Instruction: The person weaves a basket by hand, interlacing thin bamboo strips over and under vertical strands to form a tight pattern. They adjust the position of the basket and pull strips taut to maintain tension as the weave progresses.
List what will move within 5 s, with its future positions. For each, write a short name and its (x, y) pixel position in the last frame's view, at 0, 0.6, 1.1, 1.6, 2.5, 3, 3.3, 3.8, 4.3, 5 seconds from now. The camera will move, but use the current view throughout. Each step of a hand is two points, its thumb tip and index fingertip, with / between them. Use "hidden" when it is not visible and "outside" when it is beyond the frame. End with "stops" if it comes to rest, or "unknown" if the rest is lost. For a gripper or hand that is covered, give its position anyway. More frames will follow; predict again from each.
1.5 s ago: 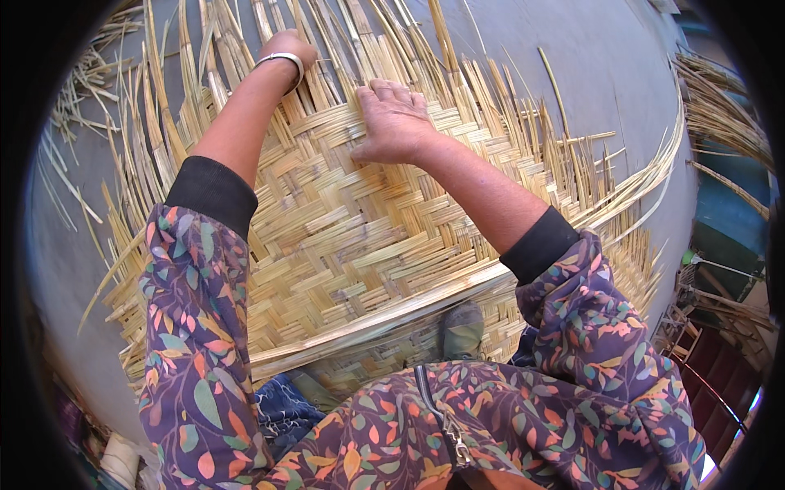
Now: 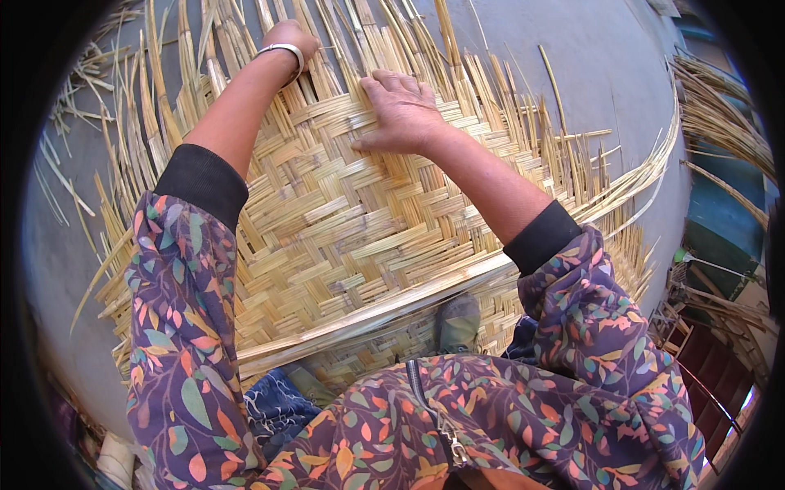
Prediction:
long bamboo weaving strip: (118, 247) (118, 247) (91, 274) (116, 275) (67, 329) (72, 264) (76, 247) (90, 228) (99, 212) (157, 204)
left hand: (319, 41)/(304, 38) (156, 207)/(166, 208) (137, 207)/(138, 207) (135, 213)/(139, 212) (59, 302)/(61, 287) (71, 274)/(80, 260) (70, 298)/(79, 303) (80, 316)/(94, 296) (85, 287)/(99, 272) (62, 287)/(67, 272)
right hand: (360, 144)/(366, 81) (359, 140)/(368, 75) (347, 129)/(322, 103) (358, 128)/(337, 93) (69, 277)/(64, 232) unknown

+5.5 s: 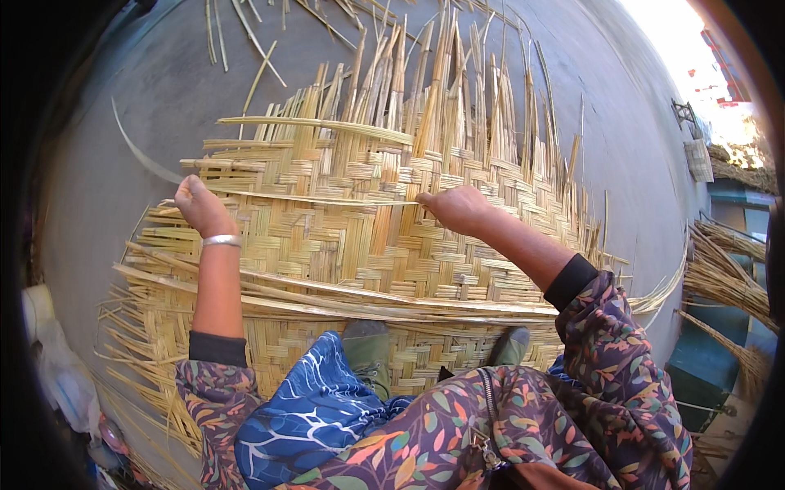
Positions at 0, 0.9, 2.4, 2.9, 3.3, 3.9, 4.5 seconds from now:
long bamboo weaving strip: (319, 124) (319, 88) (359, 72) (354, 73) (352, 72) (360, 70) (374, 75)
thin tapered bamboo strip: (264, 196) (303, 191) stops
left hand: (195, 173)/(200, 170) (351, 105)/(356, 107) (356, 113)/(341, 114) (348, 111)/(338, 116) (346, 115)/(331, 120) (351, 114)/(356, 111) (376, 121)/(372, 127)
right hand: (426, 210)/(430, 206) (388, 144)/(396, 146) (395, 138)/(398, 141) stops

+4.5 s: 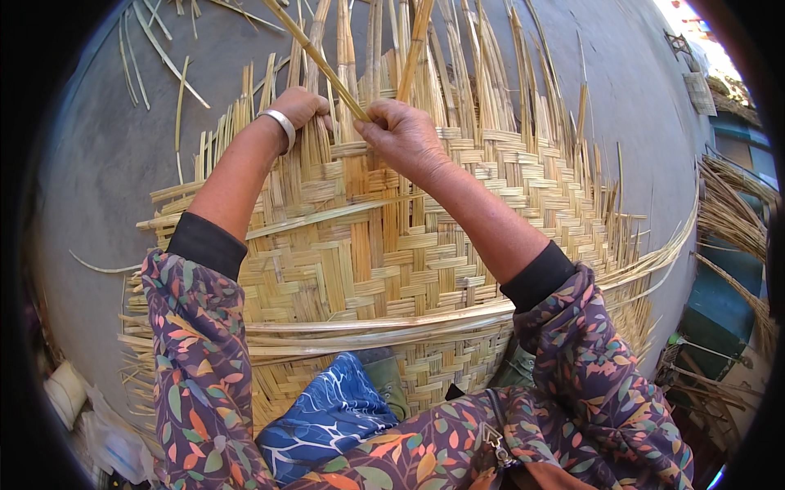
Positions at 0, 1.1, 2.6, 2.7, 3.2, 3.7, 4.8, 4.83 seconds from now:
long bamboo weaving strip: (313, 54) (322, 46) (247, 152) (250, 156) (230, 161) (224, 156) (246, 89) (245, 87)
left hand: (333, 106)/(330, 115) (339, 111)/(327, 106) (260, 143)/(259, 136) (262, 145)/(260, 139) (234, 159)/(232, 151) (227, 152)/(228, 146) (245, 125)/(244, 115) (249, 127)/(251, 115)
right hand: (361, 126)/(365, 126) (361, 124)/(367, 124) (377, 146)/(362, 130) (381, 151)/(363, 134) (361, 147)/(351, 142) (278, 155)/(295, 146) (285, 137)/(297, 135) (286, 136)/(298, 134)

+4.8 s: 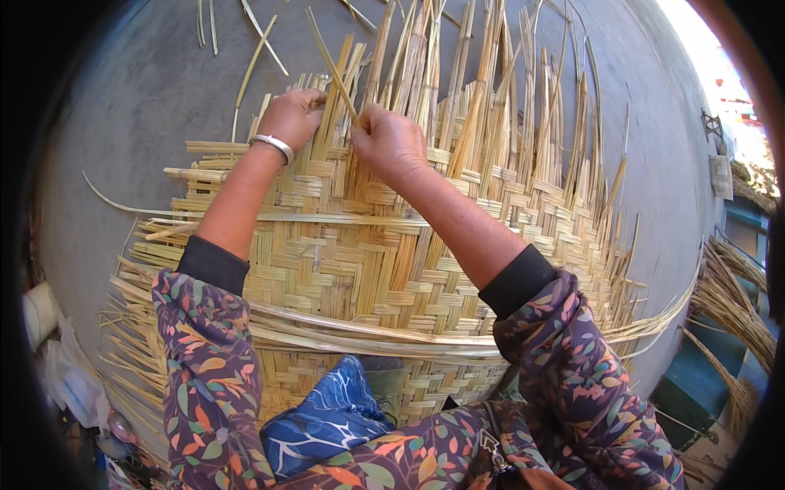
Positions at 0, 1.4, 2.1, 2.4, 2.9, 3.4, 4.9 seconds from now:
long bamboo weaving strip: (332, 69) (285, 127) (278, 144) (253, 129) stops
thin tapered bamboo strip: (288, 217) (288, 217) (288, 217) (288, 217) (216, 219) (249, 238) (262, 335)
split bamboo strip: hidden hidden hidden hidden (201, 354) (196, 362) (307, 263)
left hand: (318, 108)/(321, 97) (302, 125)/(302, 120) (285, 142)/(283, 134) (226, 204)/(222, 196) (192, 355)/(199, 360) (164, 371)/(170, 368) (326, 267)/(320, 272)
right hand: (356, 130)/(367, 132) (366, 139)/(359, 135) (369, 173)/(351, 146) (387, 220)/(375, 192) (403, 222)/(402, 215) (404, 272)/(402, 267) (411, 309)/(415, 299)

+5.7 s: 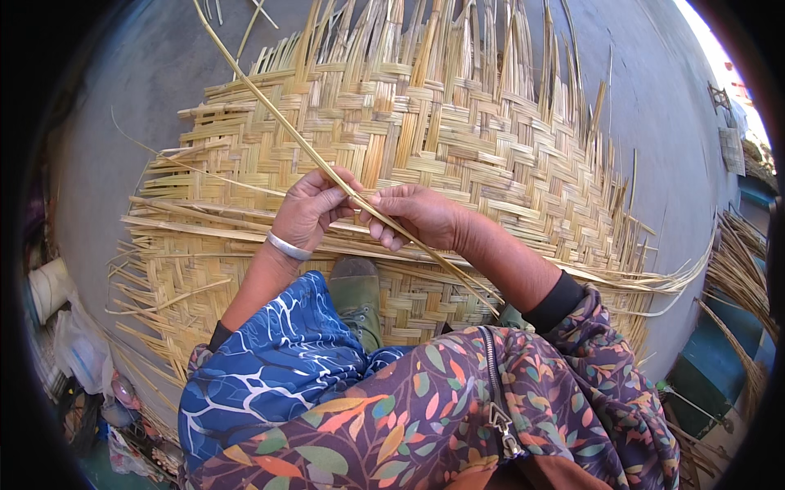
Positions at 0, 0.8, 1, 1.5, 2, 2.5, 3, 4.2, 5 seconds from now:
split bamboo strip: (337, 180) (337, 179) (337, 184) (332, 190) (330, 197) (306, 194) (352, 198) (404, 118) (400, 136)
left hand: (340, 187)/(350, 172) (344, 189)/(353, 184) (339, 187)/(347, 186) (321, 183)/(326, 177) (320, 182)/(322, 177) (284, 185)/(282, 203) (340, 201)/(336, 196) (366, 127)/(359, 119) (360, 155)/(350, 159)
right hand: (373, 197)/(370, 217) (365, 209)/(375, 215) (365, 213)/(373, 220) (372, 201)/(368, 220) (369, 213)/(367, 233) (378, 204)/(382, 212) (383, 203)/(383, 195) (466, 111)/(450, 109) (450, 115)/(435, 122)

